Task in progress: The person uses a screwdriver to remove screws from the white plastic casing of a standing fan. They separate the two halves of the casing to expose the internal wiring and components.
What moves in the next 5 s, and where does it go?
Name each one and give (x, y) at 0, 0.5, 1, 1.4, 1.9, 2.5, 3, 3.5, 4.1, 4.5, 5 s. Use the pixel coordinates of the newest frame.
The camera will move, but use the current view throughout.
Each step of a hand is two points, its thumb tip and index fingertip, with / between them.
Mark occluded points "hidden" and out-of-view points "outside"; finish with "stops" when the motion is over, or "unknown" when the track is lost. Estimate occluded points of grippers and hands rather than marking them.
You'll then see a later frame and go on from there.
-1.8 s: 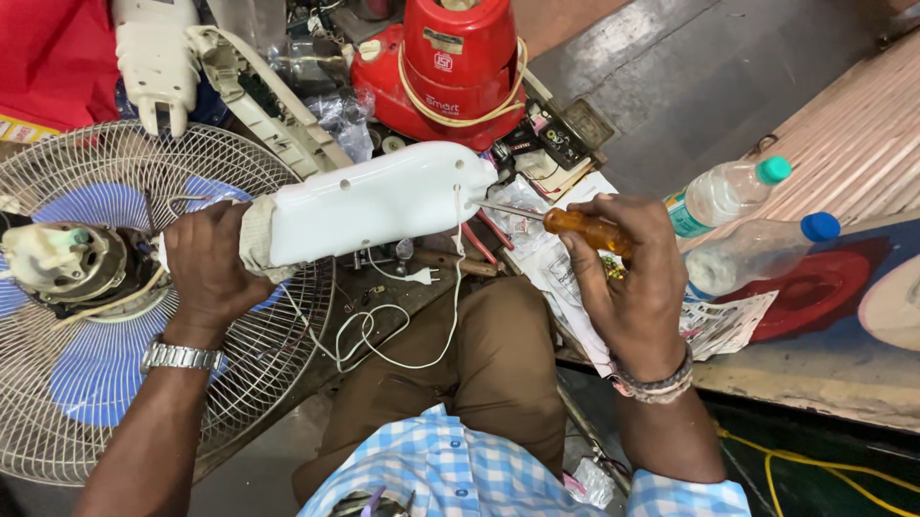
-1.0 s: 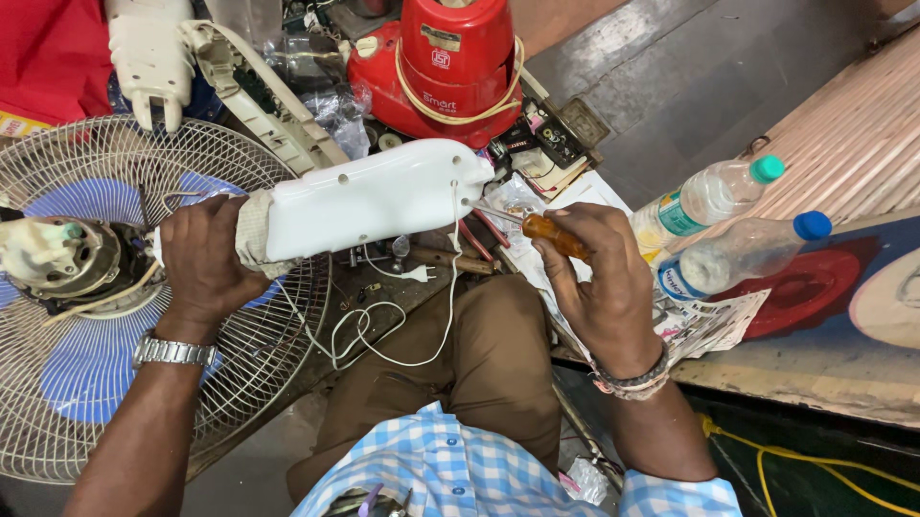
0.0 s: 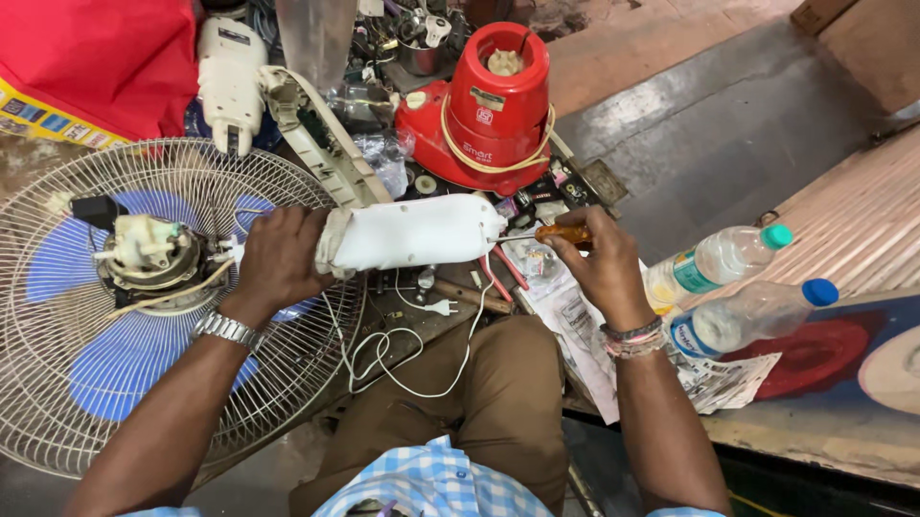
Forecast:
orange-handled screwdriver: (548, 233) (542, 222) (544, 221) (540, 216) (538, 207) (536, 207) (538, 209) (530, 208) (524, 209) (532, 207) (537, 210)
left hand: (331, 281)/(323, 210) (331, 283)/(322, 207) (332, 280)/(323, 207) (335, 272)/(327, 194) (332, 262)/(324, 193) (332, 269)/(325, 191) (331, 266)/(326, 189) (327, 270)/(323, 195) stops
right hand: (548, 237)/(564, 220) (550, 214)/(558, 212) (554, 224)/(550, 212) (595, 193)/(574, 197) (600, 182)/(579, 180) (590, 164)/(568, 184) (604, 166)/(581, 188) (539, 204)/(545, 196) (520, 218)/(520, 178) (536, 200)/(546, 172) (562, 190)/(576, 187)

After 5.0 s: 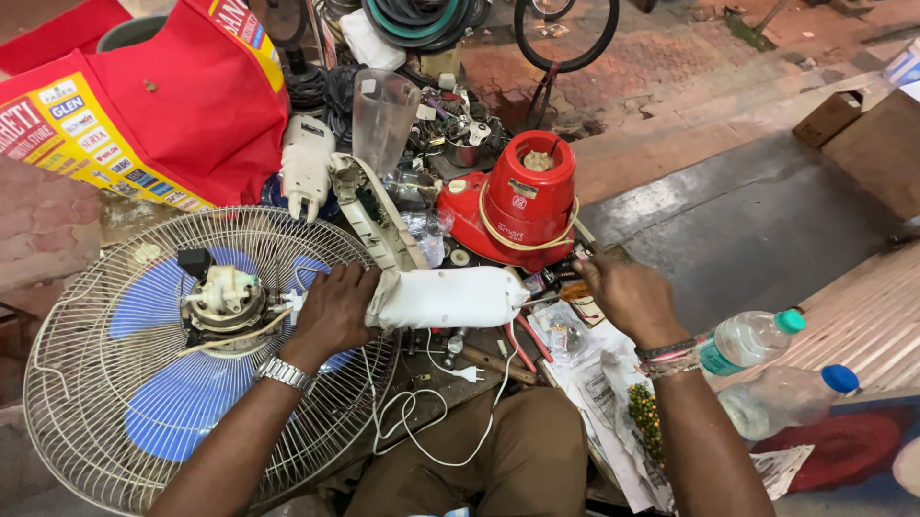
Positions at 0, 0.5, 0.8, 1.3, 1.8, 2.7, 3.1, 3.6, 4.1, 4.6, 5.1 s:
orange-handled screwdriver: (566, 292) (564, 290) (564, 289) (567, 290) (567, 291) (563, 288) (560, 290) (569, 293) (566, 300) (597, 309) (610, 318)
right hand: (589, 275)/(602, 273) (574, 301)/(566, 275) (575, 279)/(575, 265) (570, 298)/(566, 266) (593, 278)/(601, 265) (570, 289)/(564, 273) (568, 299)/(562, 273) (572, 285)/(583, 261) (575, 290)/(580, 279) (619, 315)/(619, 303) (612, 342)/(610, 320)

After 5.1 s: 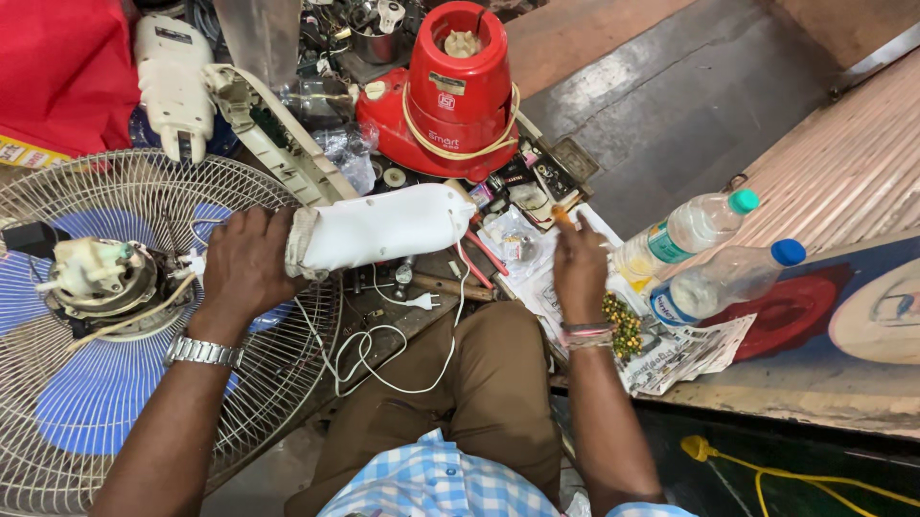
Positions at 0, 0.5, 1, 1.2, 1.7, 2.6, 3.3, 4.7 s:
orange-handled screwdriver: (559, 215) (538, 236) (543, 241) (543, 241) (543, 241) (567, 222) (442, 286) (430, 283)
left hand: (302, 284)/(290, 206) (303, 289)/(287, 209) (299, 282)/(282, 203) (295, 282)/(276, 207) (303, 287)/(284, 205) (297, 288)/(290, 228) stops
right hand: (563, 240)/(559, 218) (530, 282)/(526, 260) (470, 238)/(485, 220) (472, 234)/(479, 215) (467, 244)/(488, 212) (569, 232)/(580, 218) (465, 294)/(475, 273) (437, 310)/(420, 277)

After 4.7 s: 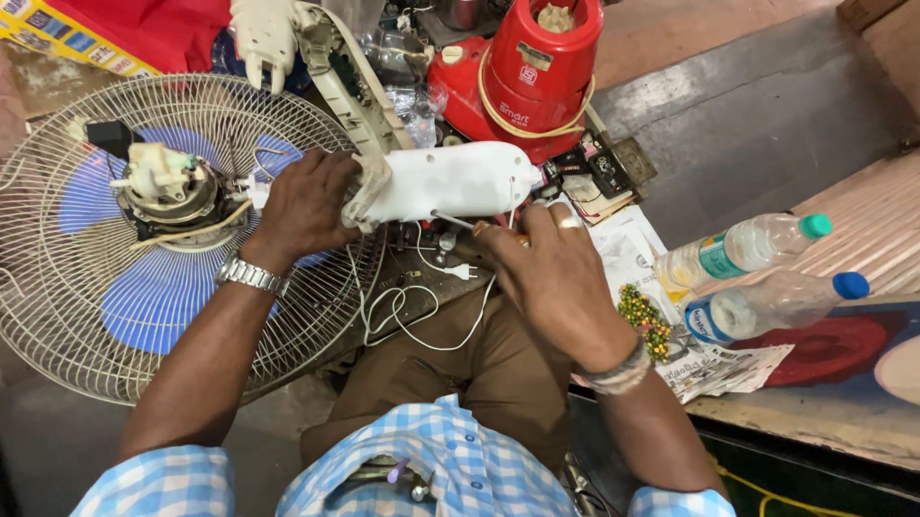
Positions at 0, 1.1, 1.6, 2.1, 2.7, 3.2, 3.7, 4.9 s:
orange-handled screwdriver: (496, 234) (500, 229) (414, 206) (327, 186) (334, 188) (333, 183) (347, 180) (365, 204)
fan with white plastic casing: (448, 181) (416, 183) (417, 180) (408, 179) (413, 172) stops
grey cloth rag: (365, 191) (293, 212) (295, 204) stops
left hand: (355, 235)/(352, 168) (299, 232)/(278, 167) (302, 207)/(299, 170) (291, 216)/(301, 168) (295, 210)/(300, 164) (286, 215)/(300, 164) (283, 211)/(302, 167) (282, 206)/(299, 164)
right hand: (493, 265)/(485, 229) (522, 246)/(529, 225) (450, 231)/(452, 211) (363, 214)/(345, 187) (370, 217)/(347, 183) (349, 220)/(315, 194) (345, 220)/(357, 148) (408, 241)/(376, 201)

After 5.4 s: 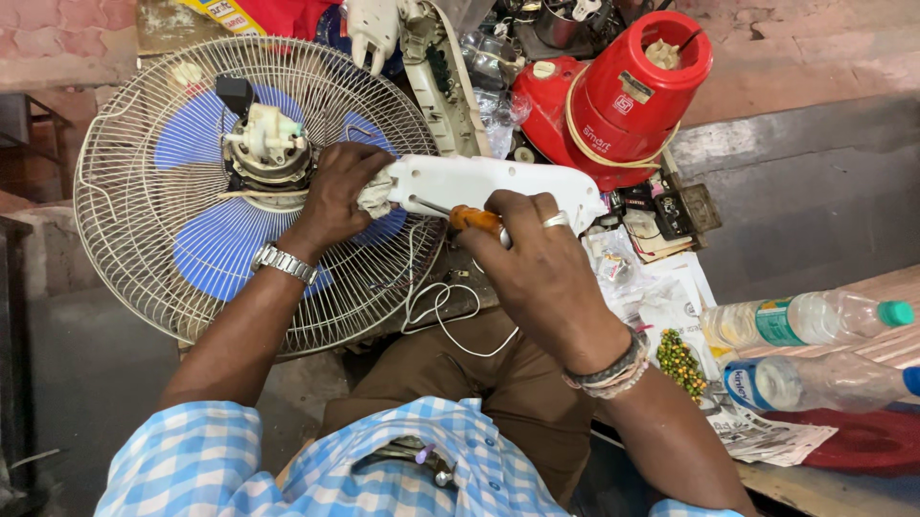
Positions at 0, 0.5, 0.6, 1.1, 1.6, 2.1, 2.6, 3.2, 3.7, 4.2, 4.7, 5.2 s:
orange-handled screwdriver: (463, 217) (469, 207) (463, 207) (455, 214) (472, 214) (548, 213) (698, 237) (676, 216) (655, 202) (664, 193) (669, 184) (660, 191)
left hand: (361, 194)/(388, 158) (366, 194)/(388, 154) (360, 194)/(389, 155) (360, 196)/(389, 157) (370, 194)/(390, 152) (379, 193)/(398, 136) (376, 202)/(390, 152) (377, 202)/(393, 155) (381, 205)/(399, 157) (385, 202)/(400, 153) stops
right hand: (493, 253)/(466, 228) (460, 252)/(447, 205) (460, 244)/(448, 202) (448, 239)/(480, 226) (457, 254)/(438, 213) (572, 234)/(590, 211) (724, 243)/(744, 239) (691, 212)/(707, 209) (665, 193)/(690, 193) (688, 175)/(696, 171) (684, 183)/(686, 149) (680, 180)/(698, 190)

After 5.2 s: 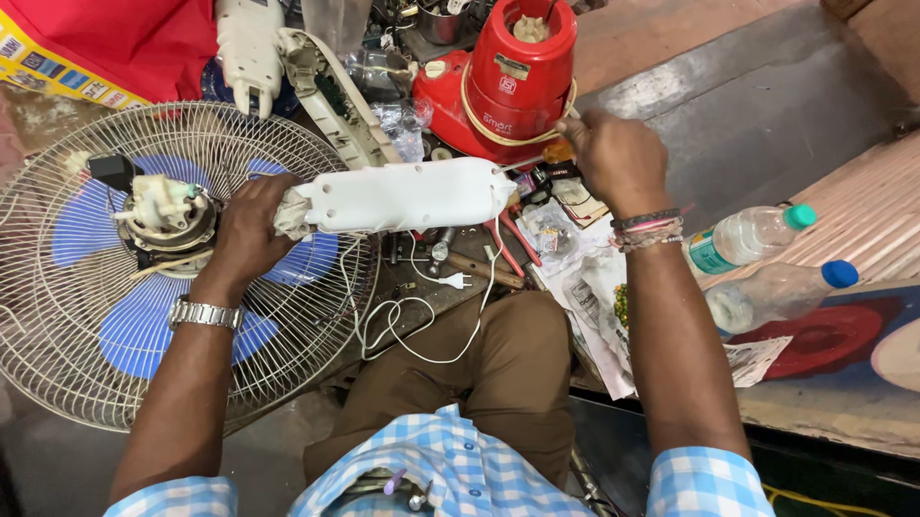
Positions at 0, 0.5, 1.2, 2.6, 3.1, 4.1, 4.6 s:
orange-handled screwdriver: (556, 152) (571, 154) (559, 191) (551, 188) (562, 190) (555, 222) (547, 228)
right hand: (569, 137)/(590, 142) (582, 164)/(583, 147) (567, 185)/(580, 177) (562, 199)/(554, 172) (576, 181)/(592, 173) (557, 258)/(555, 242) (503, 173)/(519, 171)

